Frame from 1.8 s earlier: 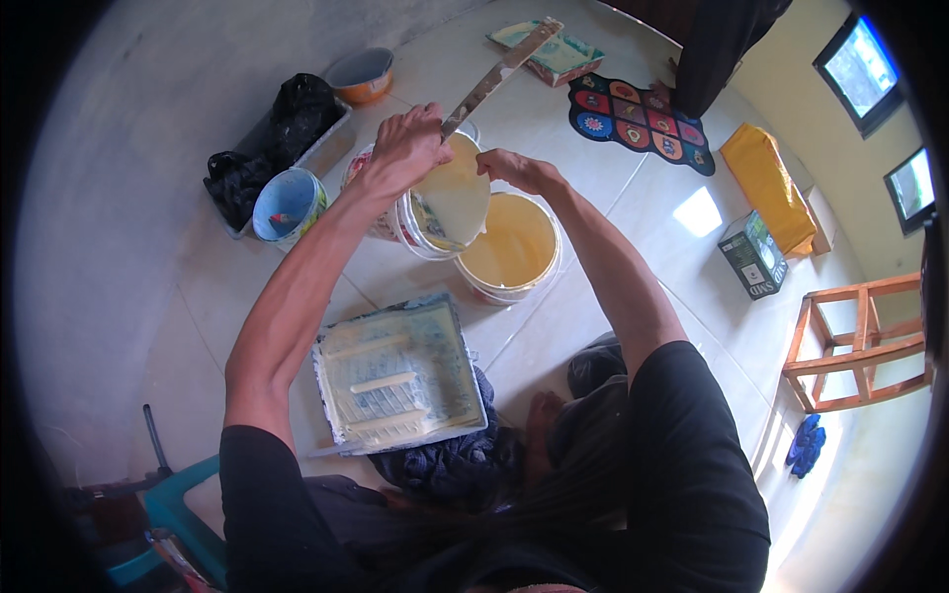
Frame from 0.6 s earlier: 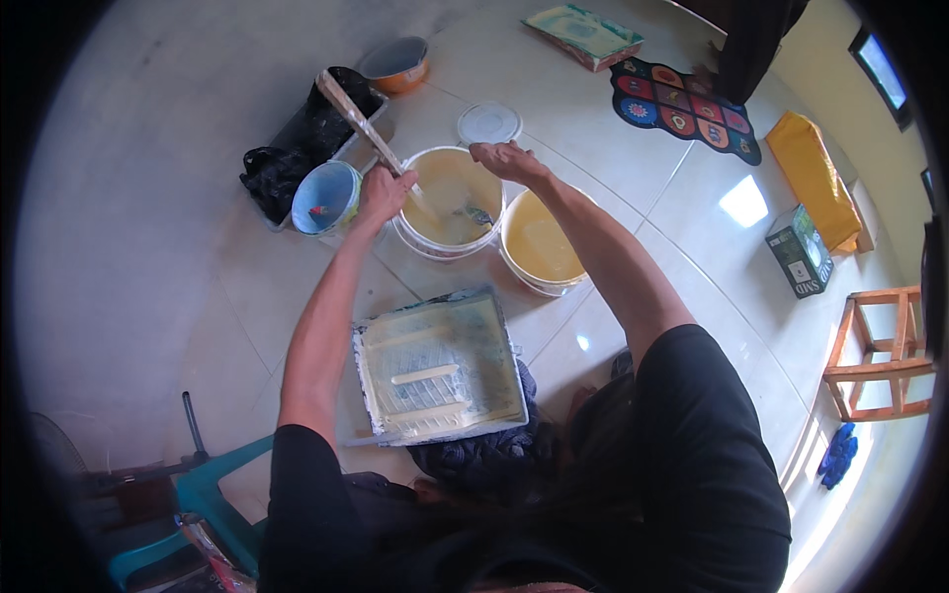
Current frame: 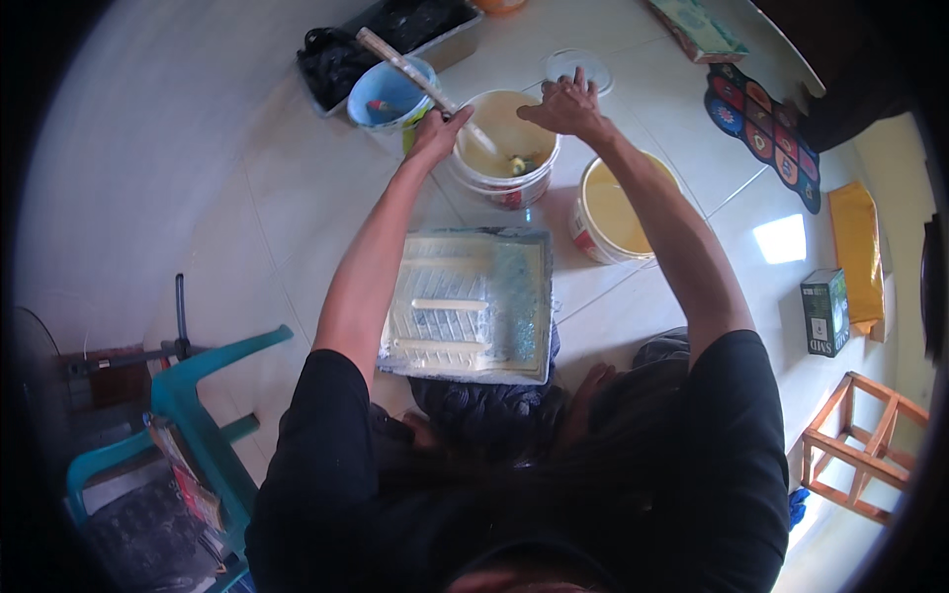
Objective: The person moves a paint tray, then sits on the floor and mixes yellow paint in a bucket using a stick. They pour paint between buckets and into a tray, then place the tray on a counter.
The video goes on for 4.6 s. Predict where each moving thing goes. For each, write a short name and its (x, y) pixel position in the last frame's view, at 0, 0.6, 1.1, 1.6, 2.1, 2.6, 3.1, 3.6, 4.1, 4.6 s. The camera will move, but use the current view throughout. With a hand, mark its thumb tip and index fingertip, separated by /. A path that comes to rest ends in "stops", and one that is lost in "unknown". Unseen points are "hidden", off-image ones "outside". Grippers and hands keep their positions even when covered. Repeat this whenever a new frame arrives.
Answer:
green paintbrush: (520, 163) (510, 149) (500, 136) (498, 131) (513, 122) (516, 126) (539, 117) (631, 188) (607, 187) (600, 218)
left hand: (469, 112)/(451, 117) (378, 249)/(359, 254) (390, 264)/(388, 283) (390, 259)/(388, 277) (375, 240)/(362, 256) (364, 243)/(354, 256) (350, 233)/(344, 242) (544, 211)/(536, 197) (582, 198)/(572, 174) (582, 198)/(573, 175)
right hand: (517, 114)/(544, 101) (504, 158)/(512, 151) (513, 104)/(508, 103) (508, 94)/(510, 101) (530, 79)/(533, 88) (540, 96)/(537, 101) (595, 84)/(587, 91) (649, 177)/(653, 181) (625, 198)/(625, 200) (617, 229)/(609, 218)

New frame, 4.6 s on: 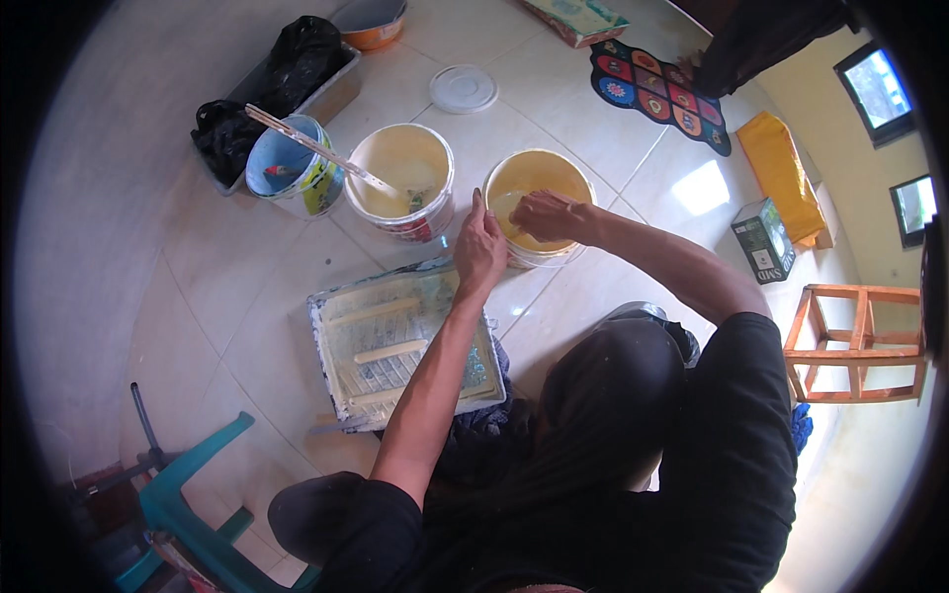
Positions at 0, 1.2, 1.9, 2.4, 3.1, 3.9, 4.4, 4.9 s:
green paintbrush: (516, 224) (540, 205) (538, 239) (510, 195) (517, 188) (524, 197) (520, 193) (517, 190)
right hand: (533, 231)/(522, 223) (549, 211)/(550, 209) (546, 239)/(545, 231) (533, 204)/(534, 200) (532, 202)/(525, 190) (541, 200)/(543, 197) (553, 222)/(555, 222) (541, 203)/(540, 198)

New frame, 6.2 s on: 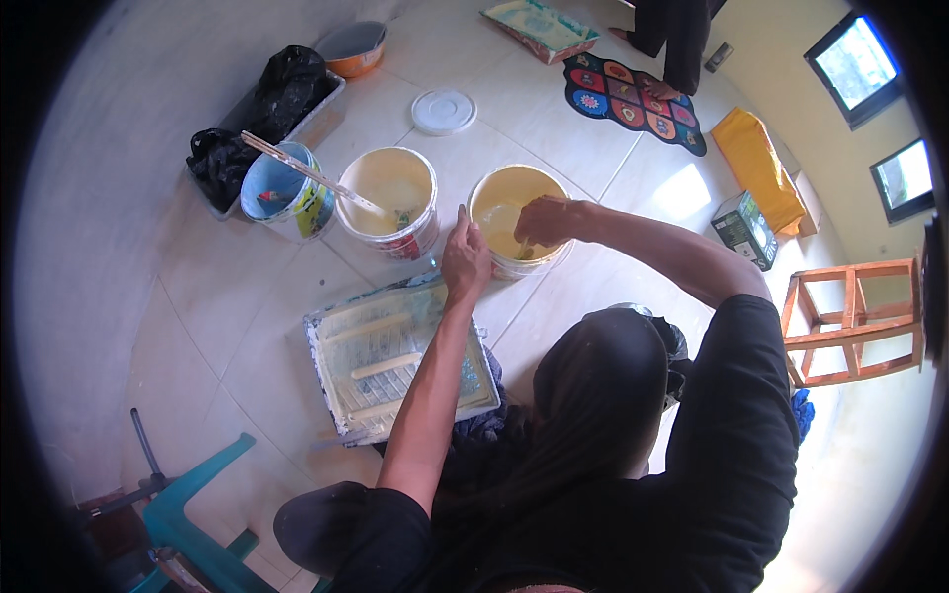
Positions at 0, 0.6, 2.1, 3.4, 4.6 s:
green paintbrush: (526, 246) hidden (509, 193) (534, 184) (520, 236)
left hand: (472, 226)/(461, 207) (472, 224)/(460, 207) (478, 225)/(476, 219) (481, 223)/(473, 208) (488, 220)/(482, 207)
right hand: (533, 238)/(529, 238) (527, 225)/(530, 224) (538, 205)/(526, 194) (554, 199)/(554, 198) (540, 224)/(548, 220)

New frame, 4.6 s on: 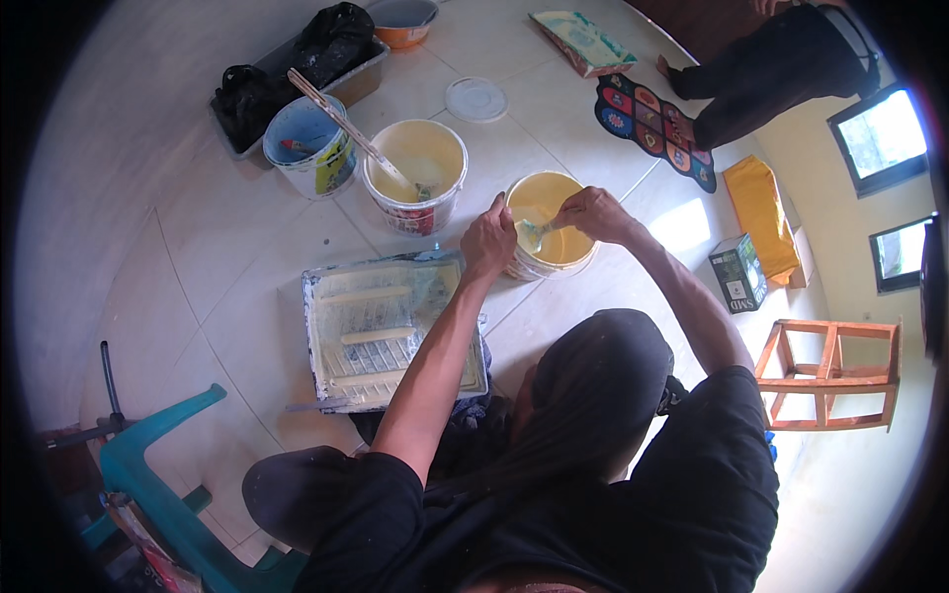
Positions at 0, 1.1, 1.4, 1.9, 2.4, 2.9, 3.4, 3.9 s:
green paintbrush: (535, 231) (563, 208) (573, 191) (568, 193) (565, 192) (562, 192) (549, 204) (537, 187)
right hand: (558, 223)/(564, 221) (585, 206)/(590, 208) (591, 200)/(592, 201) (579, 198)/(584, 199) (567, 206)/(567, 206) (576, 204)/(576, 204) (564, 209)/(564, 208) (562, 200)/(559, 196)

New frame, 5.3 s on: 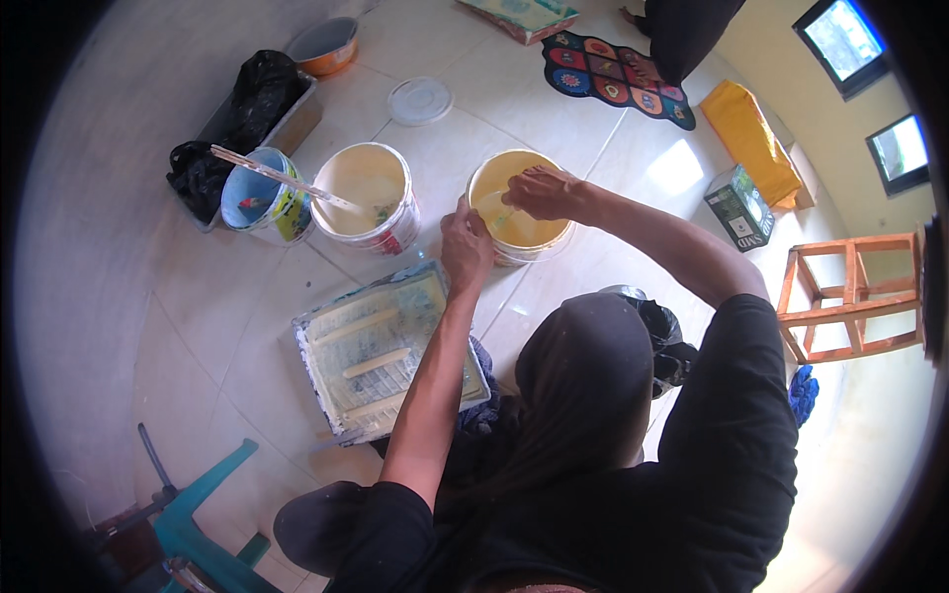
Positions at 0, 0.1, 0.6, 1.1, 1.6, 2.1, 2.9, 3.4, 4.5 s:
green paintbrush: (507, 206) (499, 199) (536, 217) (497, 203) (522, 202) (531, 225) (540, 200) (509, 171) (309, 308)
white paint bucket with red label: (520, 208) (521, 212) (523, 208) (524, 206) (522, 206) (524, 208) (529, 219) (486, 201) (273, 308)
left hand: (475, 213)/(467, 200) (478, 218)/(471, 205) (479, 215)/(471, 200) (480, 215)/(471, 197) (480, 215)/(471, 197) (481, 214)/(470, 197) (489, 238)/(492, 227) (429, 249)/(427, 212) (281, 376)/(240, 344)
right hand: (523, 206)/(522, 205) (517, 205)/(513, 203) (545, 211)/(542, 209) (509, 215)/(498, 208) (540, 203)/(536, 198) (544, 222)/(546, 219) (560, 192)/(567, 187) (557, 170)/(564, 161) (341, 297)/(329, 282)

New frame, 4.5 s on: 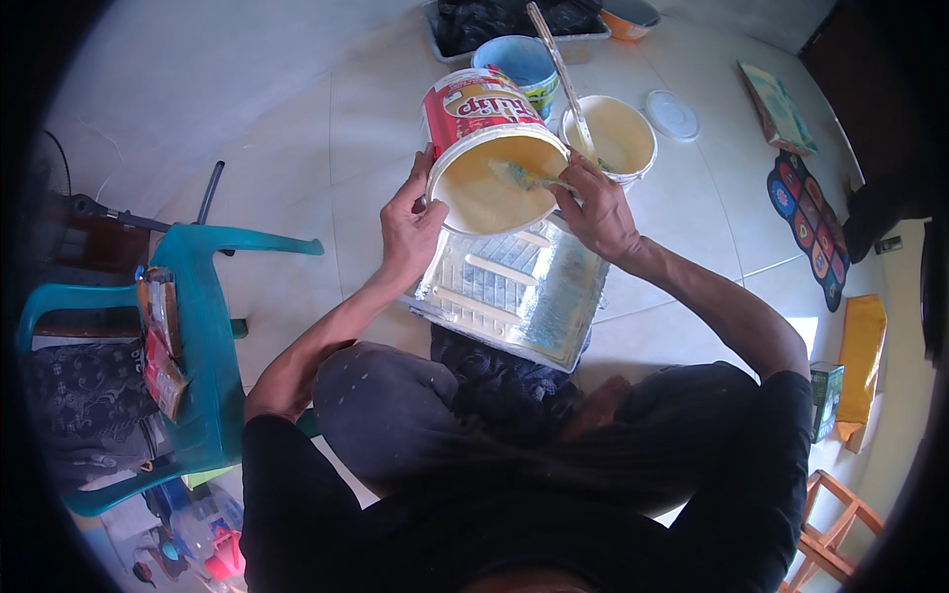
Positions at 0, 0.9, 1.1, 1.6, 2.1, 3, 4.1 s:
green paintbrush: (522, 176) (554, 242) (562, 248) hidden hidden (574, 256) (548, 239)
white paint bucket with red label: (491, 150) (510, 183) (517, 189) (521, 199) (522, 207) (504, 190) (494, 185)
left hand: (438, 207)/(427, 152) (458, 255)/(468, 216) (467, 262)/(480, 224) (474, 274)/(495, 249) (469, 282)/(485, 259) (456, 276)/(466, 244) (446, 266)/(451, 230)
right hand: (557, 192)/(556, 172) (569, 252)/(571, 231) (576, 260)/(573, 236) (577, 274)/(580, 242) (584, 278)/(587, 250) (568, 262)/(571, 238) (560, 252)/(558, 232)

